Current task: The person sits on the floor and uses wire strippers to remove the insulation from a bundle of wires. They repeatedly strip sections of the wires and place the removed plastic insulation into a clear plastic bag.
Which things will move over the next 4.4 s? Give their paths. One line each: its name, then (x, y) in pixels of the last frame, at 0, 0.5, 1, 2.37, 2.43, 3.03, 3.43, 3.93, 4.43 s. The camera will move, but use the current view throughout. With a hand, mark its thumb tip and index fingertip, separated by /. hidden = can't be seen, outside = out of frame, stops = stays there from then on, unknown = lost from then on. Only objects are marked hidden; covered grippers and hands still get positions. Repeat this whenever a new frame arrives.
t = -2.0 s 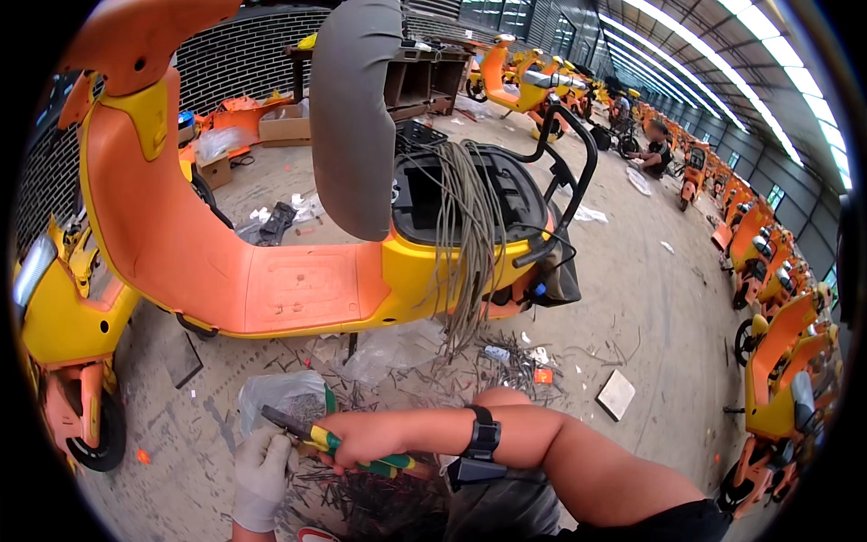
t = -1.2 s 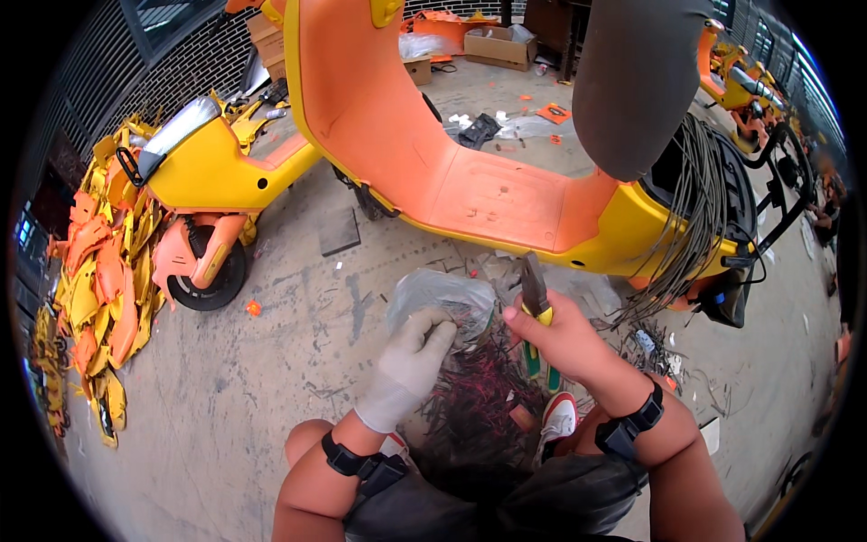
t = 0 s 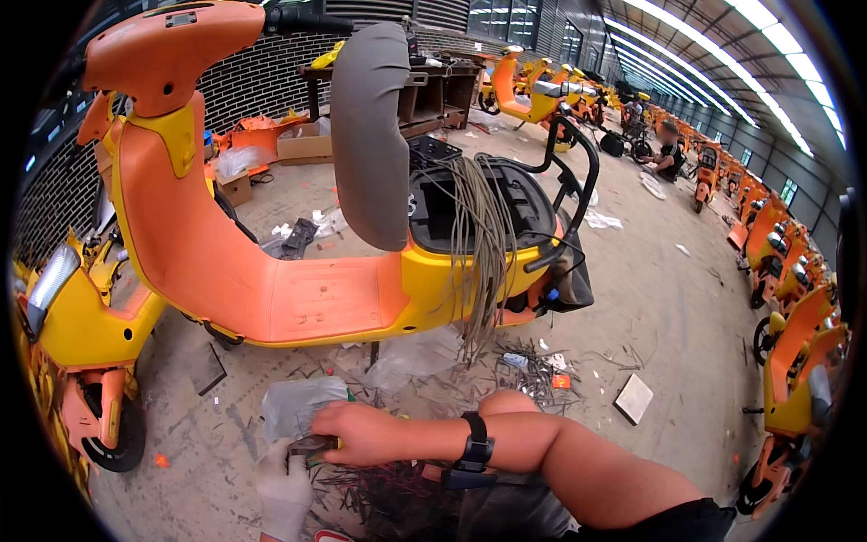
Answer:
pliers with green and yellow handles: (333, 442) (351, 434) (342, 429) (360, 414) (362, 414) (345, 417) (363, 407) (405, 352) (384, 375)
short thin wire pieces: (287, 462) (240, 439) (290, 453) (313, 442) (318, 446) hidden hidden hidden hidden
left hand: (296, 453)/(294, 447) (237, 454)/(238, 454) (272, 451)/(281, 454) (314, 457)/(312, 448) (315, 459)/(313, 450) (320, 459)/(315, 445) (341, 445)/(337, 435) (367, 393)/(370, 395) (344, 401)/(349, 397)
right hand: (327, 456)/(325, 437) (335, 448)/(338, 437) (337, 435)/(297, 419) (336, 427)/(347, 424) (336, 430)/(347, 427) (333, 431)/(342, 426) (358, 416)/(365, 413) (399, 361)/(403, 358) (367, 373)/(375, 371)

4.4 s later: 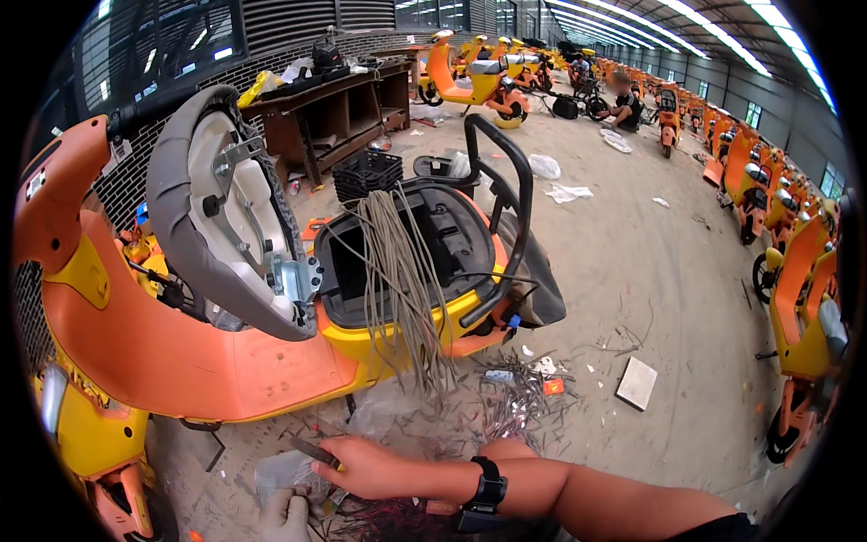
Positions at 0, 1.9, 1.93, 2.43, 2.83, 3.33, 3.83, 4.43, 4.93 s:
pliers with green and yellow handles: (333, 463) (323, 509) (320, 508) (346, 461) (345, 462) (374, 475) (354, 491) (352, 503) (356, 499)
left hand: (299, 500)/(304, 491) (249, 528)/(260, 520) (245, 531)/(256, 523) outside outside/(222, 531) (308, 500)/(321, 493) (313, 517)/(334, 504) (307, 526)/(328, 521) (306, 519)/(322, 511)
right hand: (314, 468)/(325, 459) (284, 513)/(302, 512) (282, 515)/(301, 515) (309, 444)/(314, 451) (308, 438)/(313, 445) (347, 441)/(346, 453) (331, 493)/(326, 486) (342, 522)/(324, 494) (350, 520)/(327, 496)

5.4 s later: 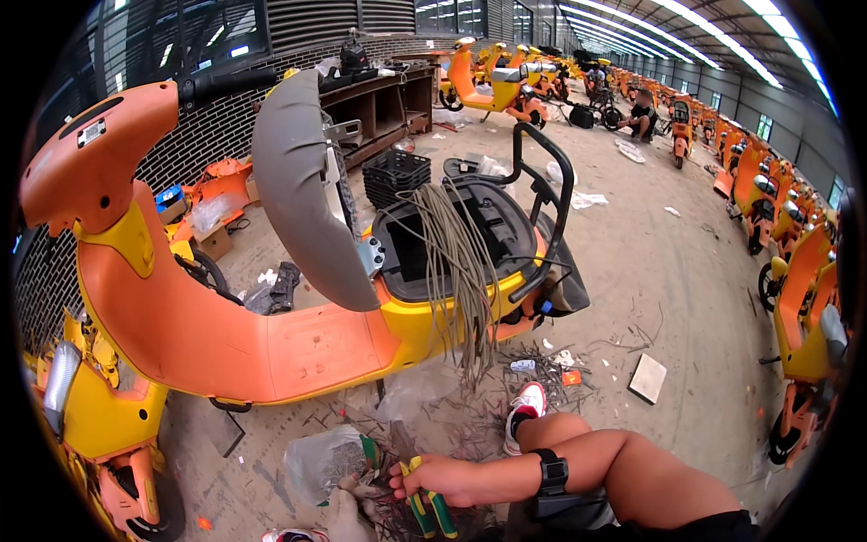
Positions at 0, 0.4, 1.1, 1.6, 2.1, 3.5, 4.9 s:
pliers with green and yellow handles: (413, 473) (420, 464) (407, 478) (412, 477) (411, 480) (414, 483) (424, 497)
right hand: (402, 487)/(391, 476) (404, 481)/(395, 468) (394, 495)/(384, 483) (400, 497)/(389, 485) (401, 501)/(390, 489) (405, 507)/(394, 499) (420, 519)/(401, 505)

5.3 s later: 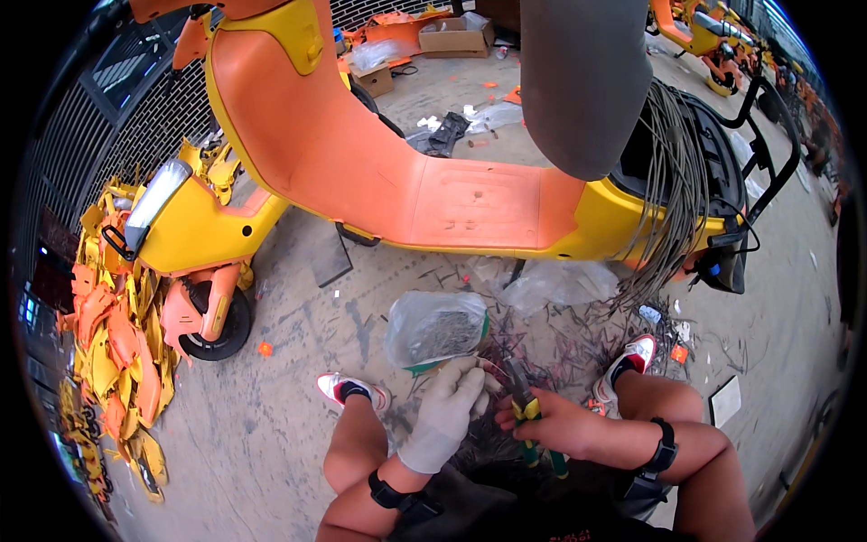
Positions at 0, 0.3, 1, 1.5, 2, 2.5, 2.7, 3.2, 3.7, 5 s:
pliers with green and yellow handles: (528, 412) (535, 408) (528, 415) (529, 411) (529, 409) (531, 417) (529, 419) (569, 367) (546, 392) (576, 376)
short thin wire pieces: (493, 369) (484, 368) (496, 383) (500, 387) (485, 383) (492, 384) (496, 385) (497, 385) (500, 396) (474, 375)
left hand: (478, 372)/(490, 368) (471, 370)/(483, 369) (492, 389)/(498, 386) (503, 398)/(502, 390) (504, 403)/(503, 398) (497, 404)/(502, 405) (497, 405)/(502, 405) (488, 392)/(495, 388) (493, 402)/(498, 392) (460, 380)/(470, 379)
right hand: (514, 436)/(501, 410) (522, 431)/(508, 404) (514, 438)/(503, 418) (513, 432)/(510, 416) (508, 425)/(515, 410) (508, 438)/(502, 434) (511, 440)/(498, 436) (536, 371)/(546, 369) (537, 412)/(512, 389) (555, 390)/(549, 366)

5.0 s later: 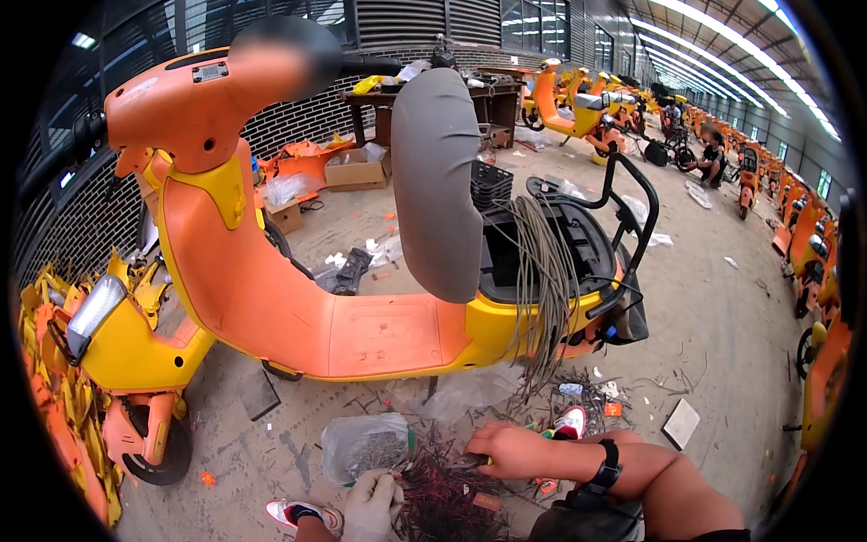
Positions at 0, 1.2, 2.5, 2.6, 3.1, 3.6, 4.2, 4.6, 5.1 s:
pliers with green and yellow handles: (496, 457) (469, 471) (468, 480) (472, 484) (475, 471) (473, 474) (481, 476) stops
short thin wire pieces: (402, 473) (435, 478) (432, 484) (444, 487) (443, 480) (444, 477) (452, 479) hidden hidden
left hand: (391, 478)/(400, 477) (425, 481)/(439, 489) (448, 500)/(446, 490) (450, 502)/(445, 492) (447, 499)/(442, 486) (445, 500)/(438, 485) (455, 498)/(449, 485) (455, 503)/(443, 494) (457, 501)/(446, 495)
right hand: (481, 472)/(469, 455) (444, 482)/(440, 468) (458, 492)/(458, 480) (460, 494)/(460, 481) (447, 480)/(451, 467) (451, 482)/(456, 472) (472, 488)/(464, 471) stops

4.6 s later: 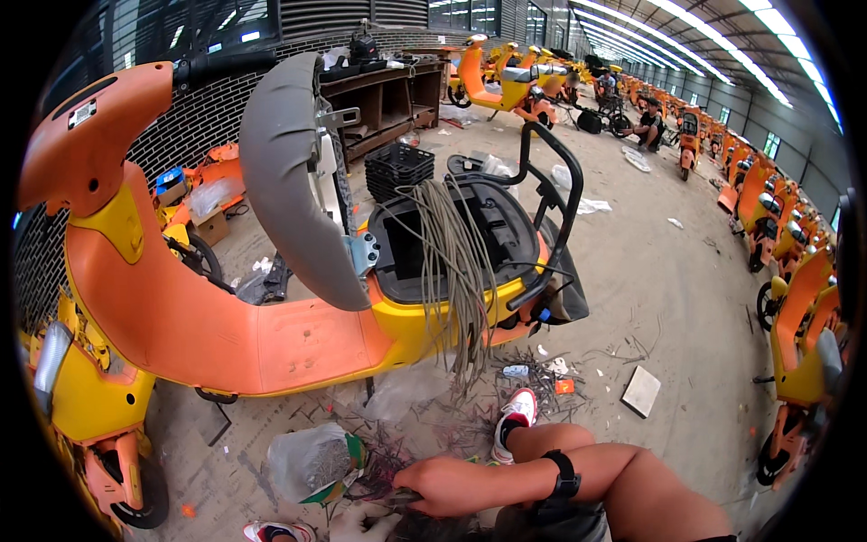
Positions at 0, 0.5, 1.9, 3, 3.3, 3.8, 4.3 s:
pliers with green and yellow handles: (415, 496) (415, 493) (407, 498) (424, 486) (428, 484) (445, 490) (413, 499)

